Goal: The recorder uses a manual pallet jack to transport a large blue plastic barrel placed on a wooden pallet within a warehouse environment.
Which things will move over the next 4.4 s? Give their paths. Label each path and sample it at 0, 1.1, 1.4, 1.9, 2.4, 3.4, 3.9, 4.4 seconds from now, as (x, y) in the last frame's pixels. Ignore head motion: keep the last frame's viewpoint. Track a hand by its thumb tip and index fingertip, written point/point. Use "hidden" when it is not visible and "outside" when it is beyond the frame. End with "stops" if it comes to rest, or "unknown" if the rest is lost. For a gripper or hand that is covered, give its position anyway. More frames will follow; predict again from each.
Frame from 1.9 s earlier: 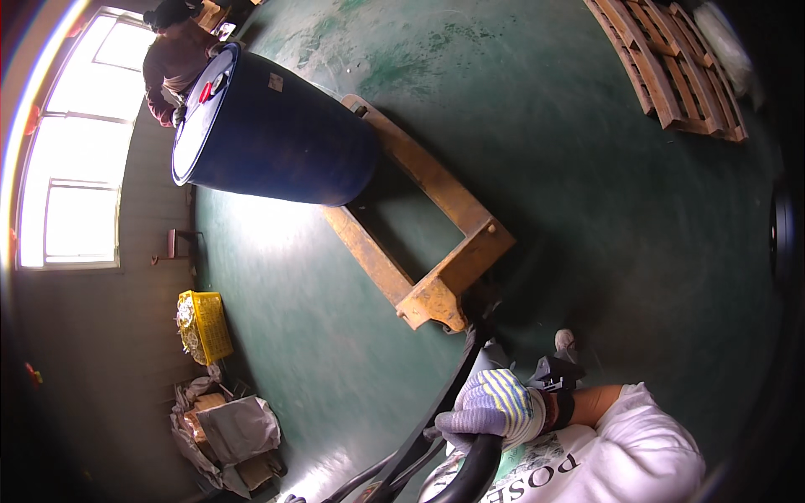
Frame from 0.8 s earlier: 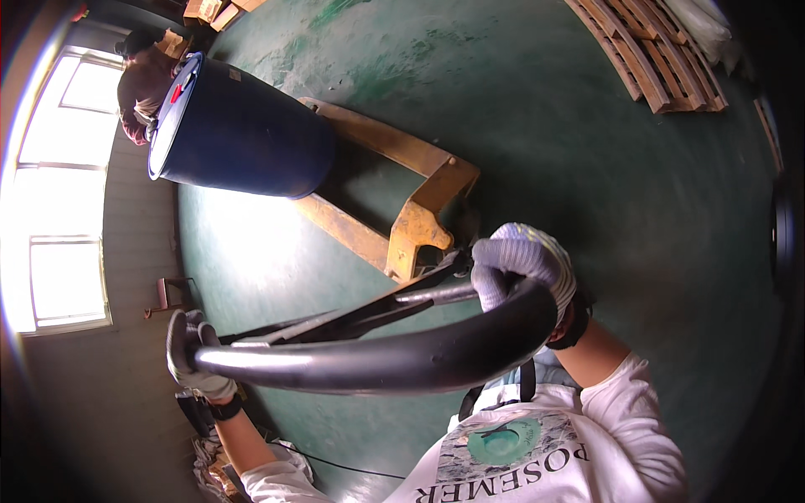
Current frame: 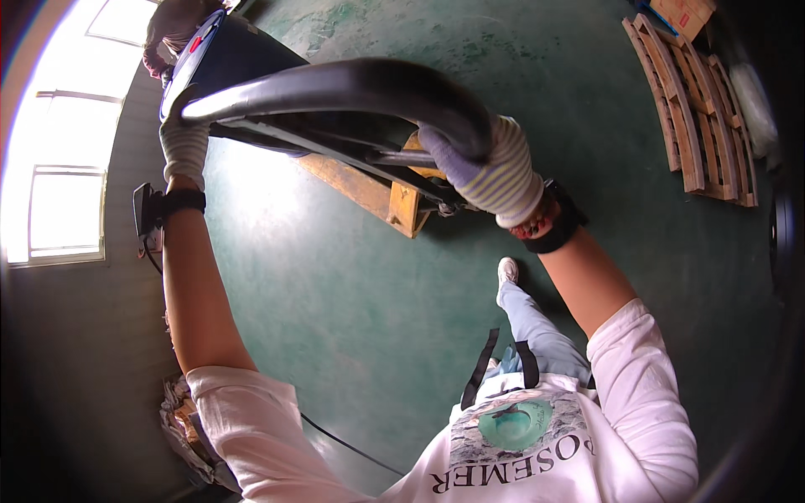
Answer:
yellow manual pallet jack: (413, 189) (482, 279) (534, 226) (551, 259) (594, 309) (654, 342) (643, 343) (623, 346)
large blue plastic barrel: (239, 69) (301, 214) (426, 141) (452, 170) (516, 234) (565, 269) (526, 264) (496, 254)
left hand: (206, 105)/(196, 86) (468, 431)/(454, 428) (543, 386)/(531, 388) (559, 427)/(548, 430) (594, 474)/(584, 475) outside outside outside
right hand: (428, 141)/(431, 116) (562, 281)/(559, 283) (587, 231)/(583, 240) (606, 293)/(606, 297) (636, 359)/(633, 357) (686, 424)/(687, 420) (680, 429)/(679, 425) (605, 455)/(606, 453)

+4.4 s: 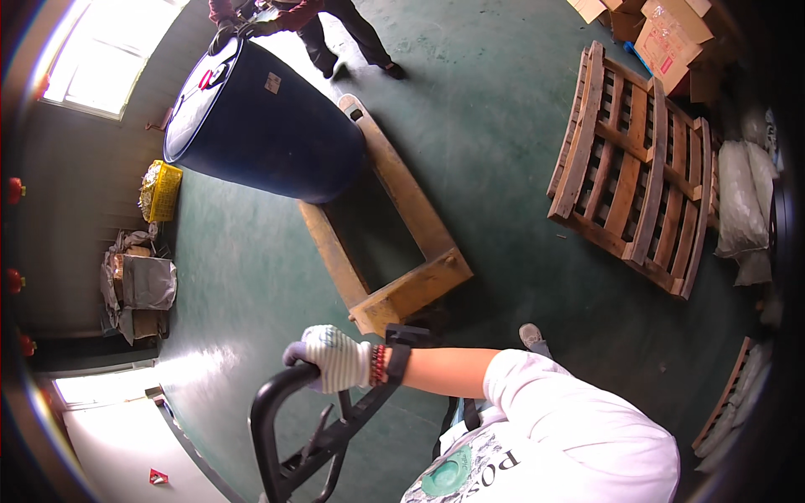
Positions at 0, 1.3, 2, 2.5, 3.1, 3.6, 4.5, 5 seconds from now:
yellow manual pallet jack: (400, 299) (340, 252) (315, 229) (284, 208) (279, 181) (276, 163) (305, 118) (304, 131)
large blue plastic barrel: (267, 126) (264, 96) (265, 77) (277, 62) (279, 54) (264, 45) (275, 28) (273, 32)
left hand: (286, 499)/(272, 494) (173, 339)/(163, 328) (149, 295)/(145, 290) (153, 237)/(149, 232) (167, 171)/(164, 166) (202, 118)/(202, 115) (260, 173)/(265, 161) (236, 176)/(240, 166)
right hand: (302, 375)/(295, 364) (229, 226)/(233, 216) (205, 180)/(209, 172) (217, 139)/(223, 134) (258, 82)/(264, 87) (287, 104)/(291, 108) (283, 200)/(288, 195) (252, 212)/(258, 209)

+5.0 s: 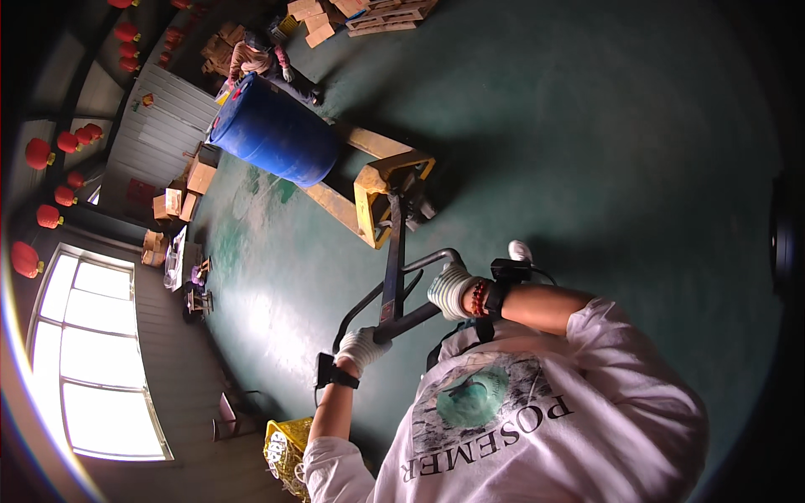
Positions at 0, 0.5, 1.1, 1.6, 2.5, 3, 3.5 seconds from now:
yellow manual pallet jack: (381, 179) (396, 207) (397, 246) (376, 296) (385, 357) (405, 392) (410, 400)
large blue plastic barrel: (274, 132) (296, 122) (280, 158) (265, 194) (273, 268) (275, 322) (292, 350)
left hand: (390, 340)/(379, 337) (354, 405)/(346, 397) (376, 472)/(365, 469) (418, 478)/(405, 478) (469, 441)/(460, 445) (494, 451)/(487, 456) (502, 453)/(496, 458)
right hand: (450, 305)/(450, 299) (419, 399)/(414, 379) (434, 459)/(427, 446) (448, 432)/(443, 421) (465, 394)/(454, 389) (478, 417)/(471, 415) (490, 421)/(484, 419)

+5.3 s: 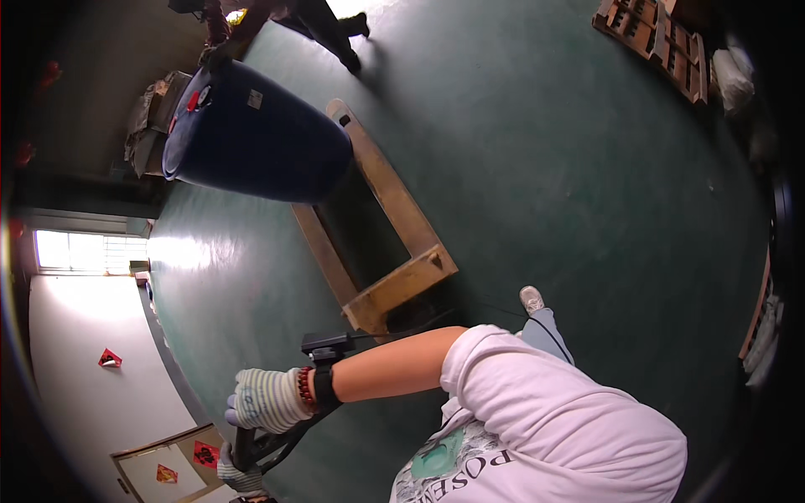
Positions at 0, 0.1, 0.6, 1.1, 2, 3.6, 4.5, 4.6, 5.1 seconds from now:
yellow manual pallet jack: (390, 293) (390, 301) (405, 288) (408, 273) (365, 376) stops
large blue plastic barrel: (255, 138) (257, 149) (267, 132) (271, 132) (220, 213) stops
left hand: (242, 451)/(229, 445) (240, 454)/(226, 446) (246, 476)/(240, 474) outside (402, 102)/(394, 121) (342, 146)/(340, 148) (339, 147)/(336, 148) (338, 148)/(336, 150) (368, 127)/(365, 129)
right hand: (260, 422)/(251, 414) (267, 426)/(258, 418) (295, 430)/(269, 412) (500, 211)/(492, 215) (500, 76)/(498, 80) (400, 79)/(399, 77) (409, 109)/(408, 110) stops

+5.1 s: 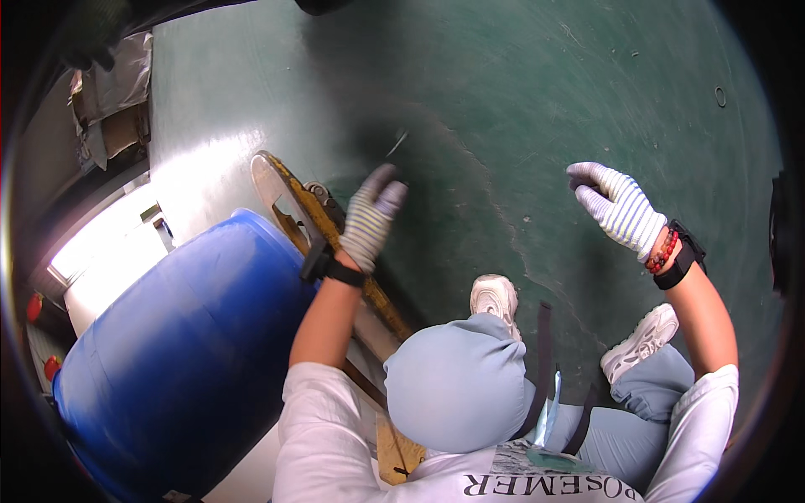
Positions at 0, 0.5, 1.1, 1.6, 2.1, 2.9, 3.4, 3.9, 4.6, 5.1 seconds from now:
yellow manual pallet jack: (390, 434) (390, 434) (390, 434) (390, 434) outside (205, 488) (235, 498) outside outside outside
large blue plastic barrel: (179, 352) (179, 352) (179, 352) (179, 352) (113, 417) (119, 418) hidden hidden outside outside
small metal bolt: (398, 142) (469, 73) (469, 73) hidden hidden hidden hidden hidden hidden hidden
left hand: (404, 190)/(397, 173) (415, 392)/(418, 353) outside outside outside outside/(320, 502) outside outside outside outside
right hand: (583, 189)/(574, 172) (699, 435)/(700, 403) unknown

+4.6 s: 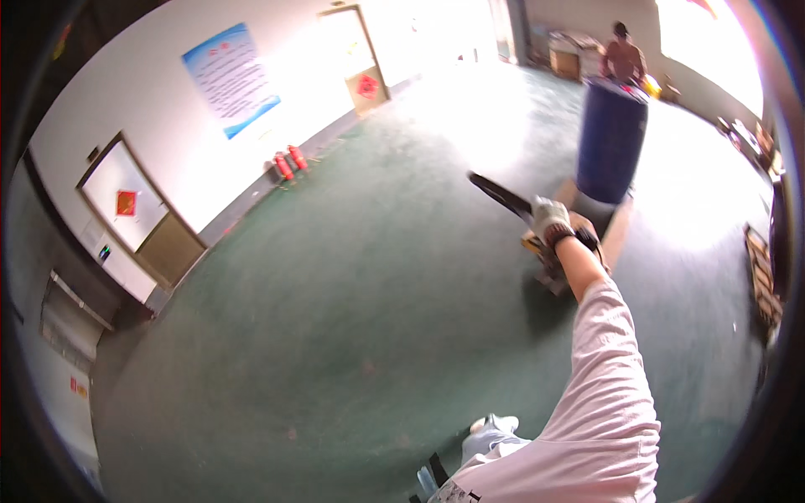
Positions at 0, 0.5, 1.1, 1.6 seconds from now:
yellow manual pallet jack: (566, 239) (525, 271) (508, 290) (515, 296)
large blue plastic barrel: (611, 138) (608, 148) (604, 154) (626, 145)
left hand: outside (308, 491)/(304, 487) outside outside
right hand: (526, 217)/(535, 210) (560, 154)/(564, 150) (546, 128)/(556, 126) (551, 126)/(560, 121)

